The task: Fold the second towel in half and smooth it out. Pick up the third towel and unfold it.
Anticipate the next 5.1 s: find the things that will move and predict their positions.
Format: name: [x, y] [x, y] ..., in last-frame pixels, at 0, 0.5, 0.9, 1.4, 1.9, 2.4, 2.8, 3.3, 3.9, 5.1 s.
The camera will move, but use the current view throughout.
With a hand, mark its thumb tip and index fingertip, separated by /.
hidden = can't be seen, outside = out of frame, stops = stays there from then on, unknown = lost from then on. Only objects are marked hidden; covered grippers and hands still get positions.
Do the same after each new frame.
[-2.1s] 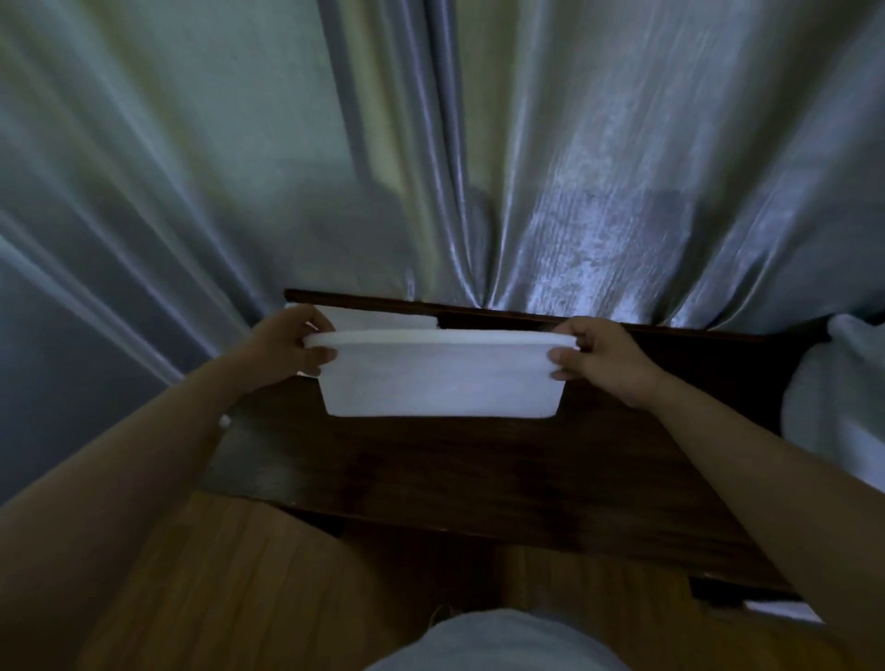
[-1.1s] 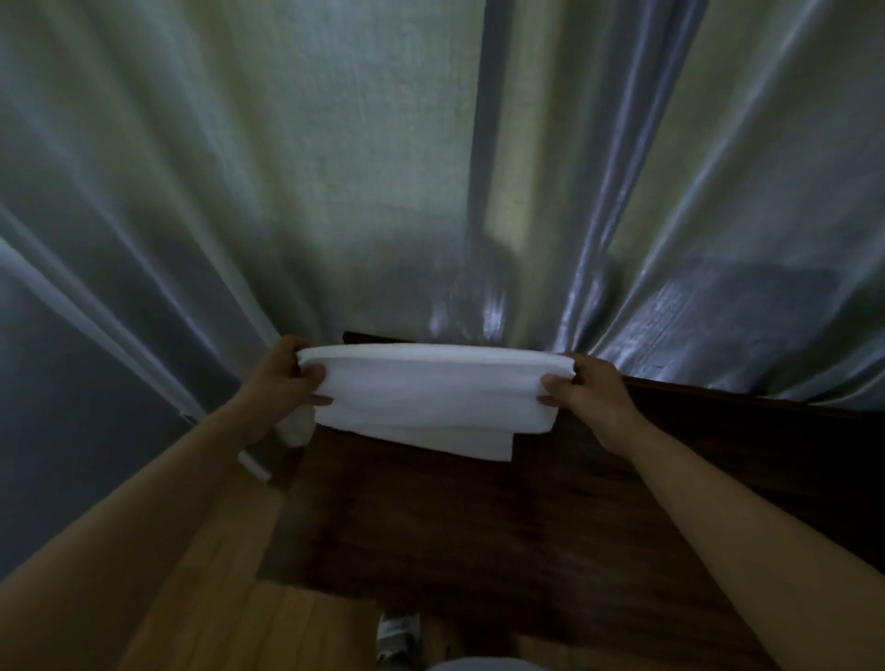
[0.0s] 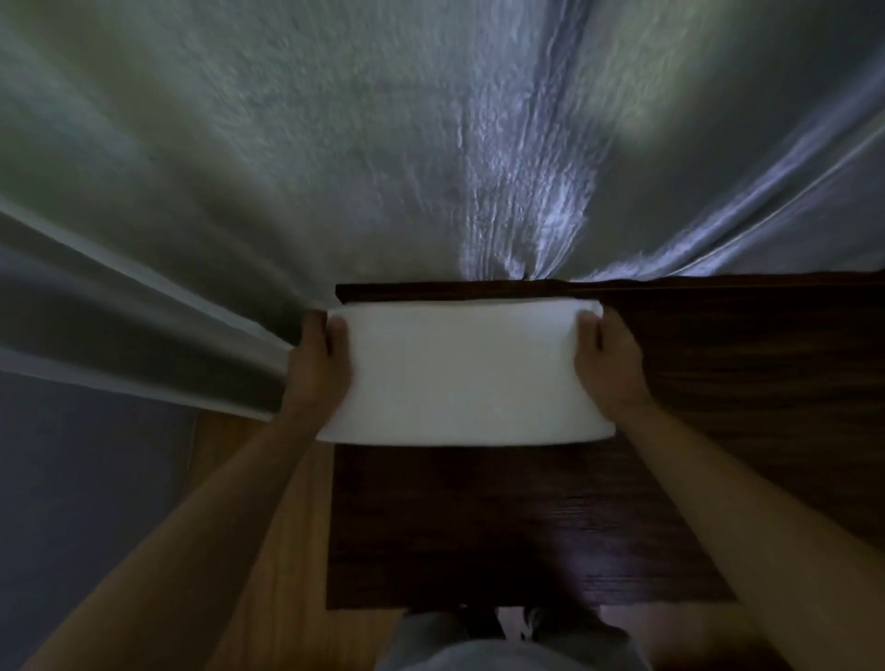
left hand: [338, 316]/[338, 331] [349, 308]/[335, 325] [462, 386]/[449, 337] [454, 380]/[426, 310] [435, 383]/[406, 308] [558, 381]/[519, 302] outside/[878, 359] outside outside unknown
right hand: [587, 314]/[583, 324] [573, 300]/[579, 322] [466, 379]/[465, 336] [473, 378]/[476, 318] [512, 368]/[510, 314] [609, 374]/[601, 306] outside outside outside outside

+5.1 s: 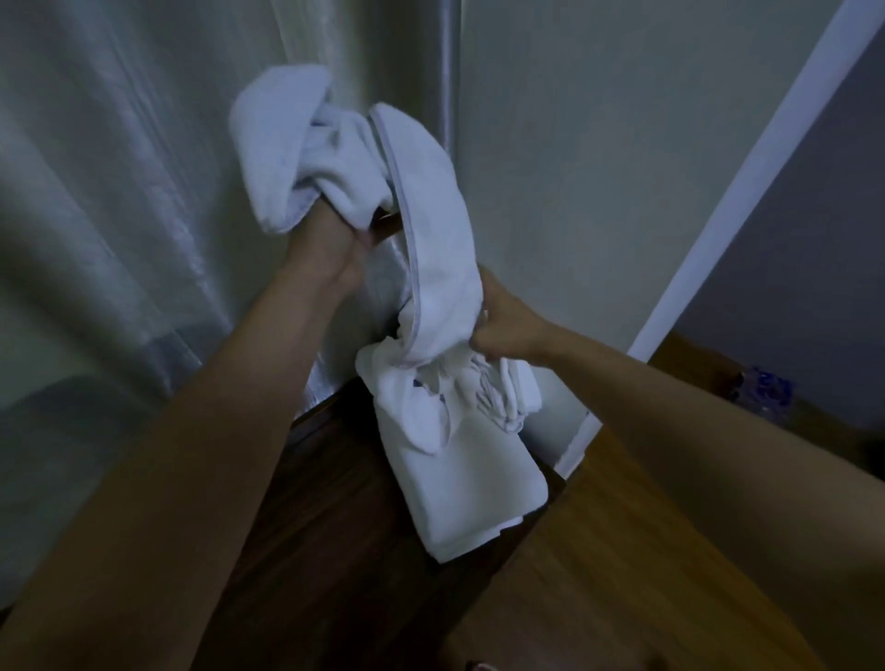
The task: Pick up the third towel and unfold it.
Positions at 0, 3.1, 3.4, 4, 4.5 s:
white hand towel: [394, 194] outside outside outside outside
right hand: [464, 340]/[453, 273] outside outside outside outside

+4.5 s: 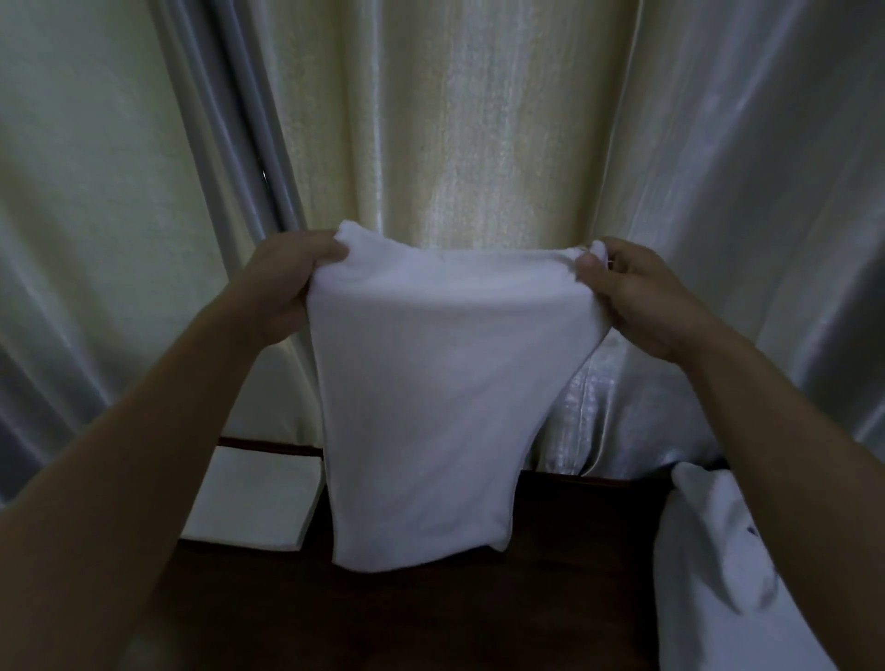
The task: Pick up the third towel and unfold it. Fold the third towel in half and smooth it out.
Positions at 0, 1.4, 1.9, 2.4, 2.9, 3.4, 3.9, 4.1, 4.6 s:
white hand towel: [436, 387] [477, 362] [461, 593] [448, 612] [448, 586] [448, 589] [447, 585] [448, 579] [448, 522]
left hand: [344, 257]/[360, 245] [324, 228]/[319, 244] [321, 503]/[310, 502] [369, 553]/[355, 564] [379, 482]/[374, 492] [391, 489]/[385, 496] [386, 490]/[384, 496] [383, 482]/[377, 484] [353, 462]/[355, 453]
right hand: [576, 254]/[572, 272] [654, 234]/[659, 256] [616, 510]/[608, 522] [547, 554]/[542, 565] [519, 496]/[519, 502] [504, 506]/[507, 504] [504, 506]/[509, 506] [518, 503]/[520, 500] [558, 477]/[552, 467]

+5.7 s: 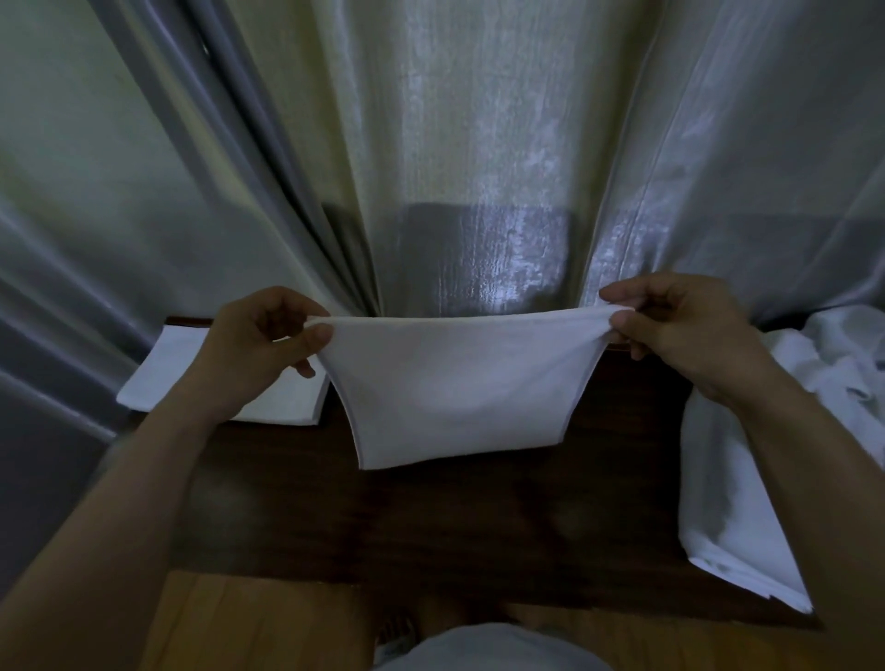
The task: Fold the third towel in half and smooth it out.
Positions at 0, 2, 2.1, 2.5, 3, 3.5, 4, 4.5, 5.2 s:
white hand towel: [460, 385] [460, 490] [459, 496] [456, 459] [460, 453] stops
right hand: [617, 316]/[608, 292] [579, 605]/[561, 591] [573, 607]/[556, 591] [559, 447]/[553, 435] [550, 425]/[546, 419] [549, 419]/[559, 414] [457, 462]/[464, 420] [479, 473]/[492, 421] [561, 478]/[578, 470]

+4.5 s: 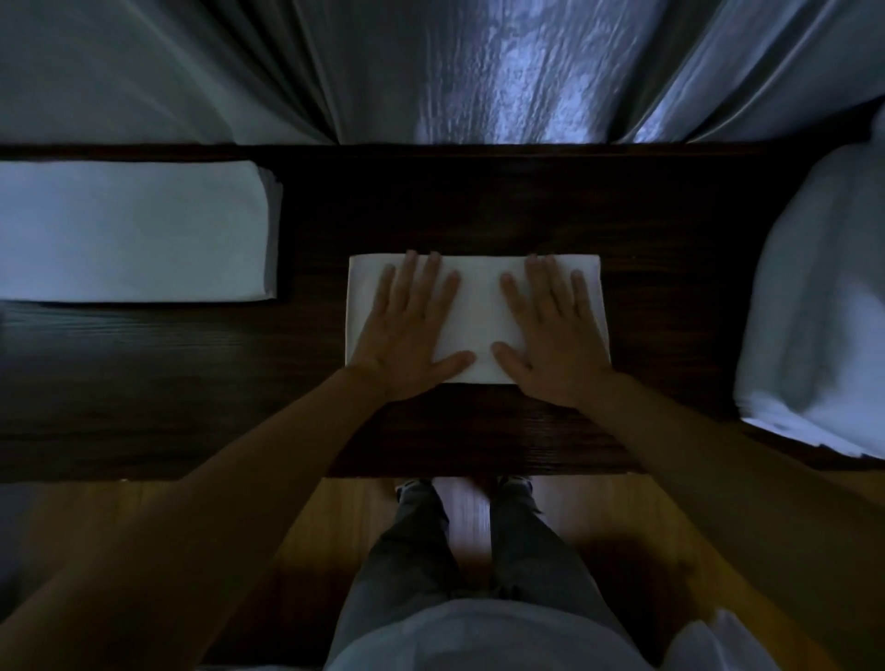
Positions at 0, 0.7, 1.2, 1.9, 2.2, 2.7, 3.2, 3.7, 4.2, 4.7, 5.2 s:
white hand towel: [476, 318] [476, 318] [475, 317] [478, 318] [480, 318] [478, 318] [482, 320] [474, 316] [452, 273] [216, 229] [141, 336]
left hand: [471, 355]/[447, 272] [497, 374]/[503, 313] [535, 411]/[535, 344] [559, 409]/[544, 334] [560, 407]/[539, 328] [549, 413]/[537, 335] [488, 370]/[449, 311] [378, 273]/[357, 245] [312, 292]/[275, 277] outside outside
right hand: [499, 344]/[515, 275] [606, 343]/[623, 328] [596, 346]/[595, 352] [576, 339]/[563, 341] [575, 329]/[562, 341] [589, 335]/[581, 348] [605, 323]/[618, 330] [572, 275]/[589, 261] [609, 239]/[613, 223] [493, 122]/[501, 90] [328, 238]/[312, 225]

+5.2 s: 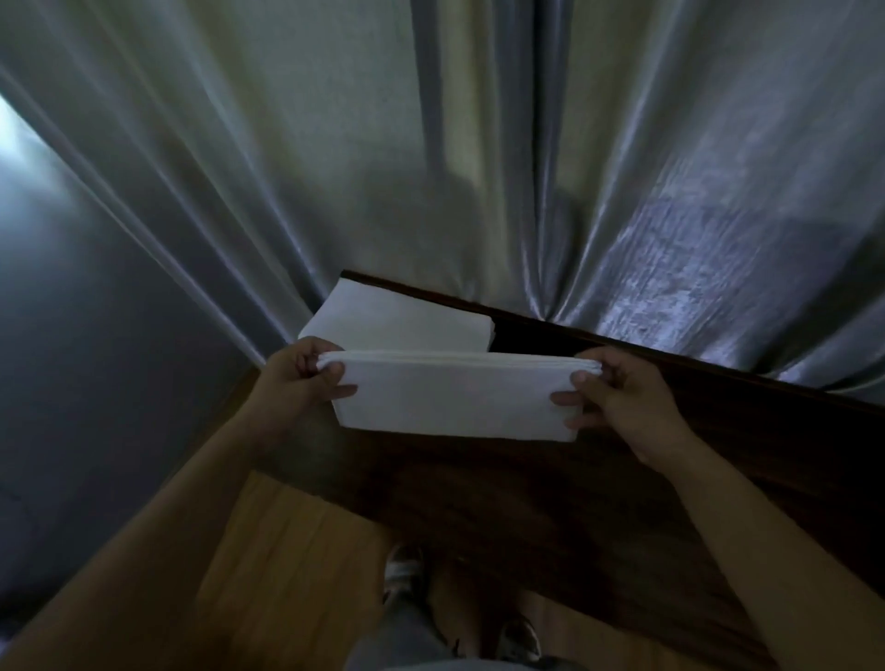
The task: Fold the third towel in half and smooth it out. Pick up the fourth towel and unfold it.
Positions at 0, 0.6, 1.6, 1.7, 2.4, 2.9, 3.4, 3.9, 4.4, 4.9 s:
white hand towel: [458, 396] [358, 325] [395, 329] [396, 331] [402, 330] [402, 330] [402, 330] [402, 330] [402, 330] hidden
left hand: [341, 374]/[344, 369] [275, 292]/[269, 289] [334, 291]/[324, 304] [329, 295]/[320, 310] [380, 332]/[378, 285] [379, 329]/[377, 283] [425, 318]/[423, 294] [658, 417]/[647, 366] outside outside
right hand: [577, 376]/[571, 367] [463, 340]/[455, 326] [471, 330]/[482, 337] [474, 335]/[484, 344] [408, 341]/[428, 310] [422, 339]/[445, 310] [458, 332]/[478, 311] [695, 421]/[732, 401] outside outside

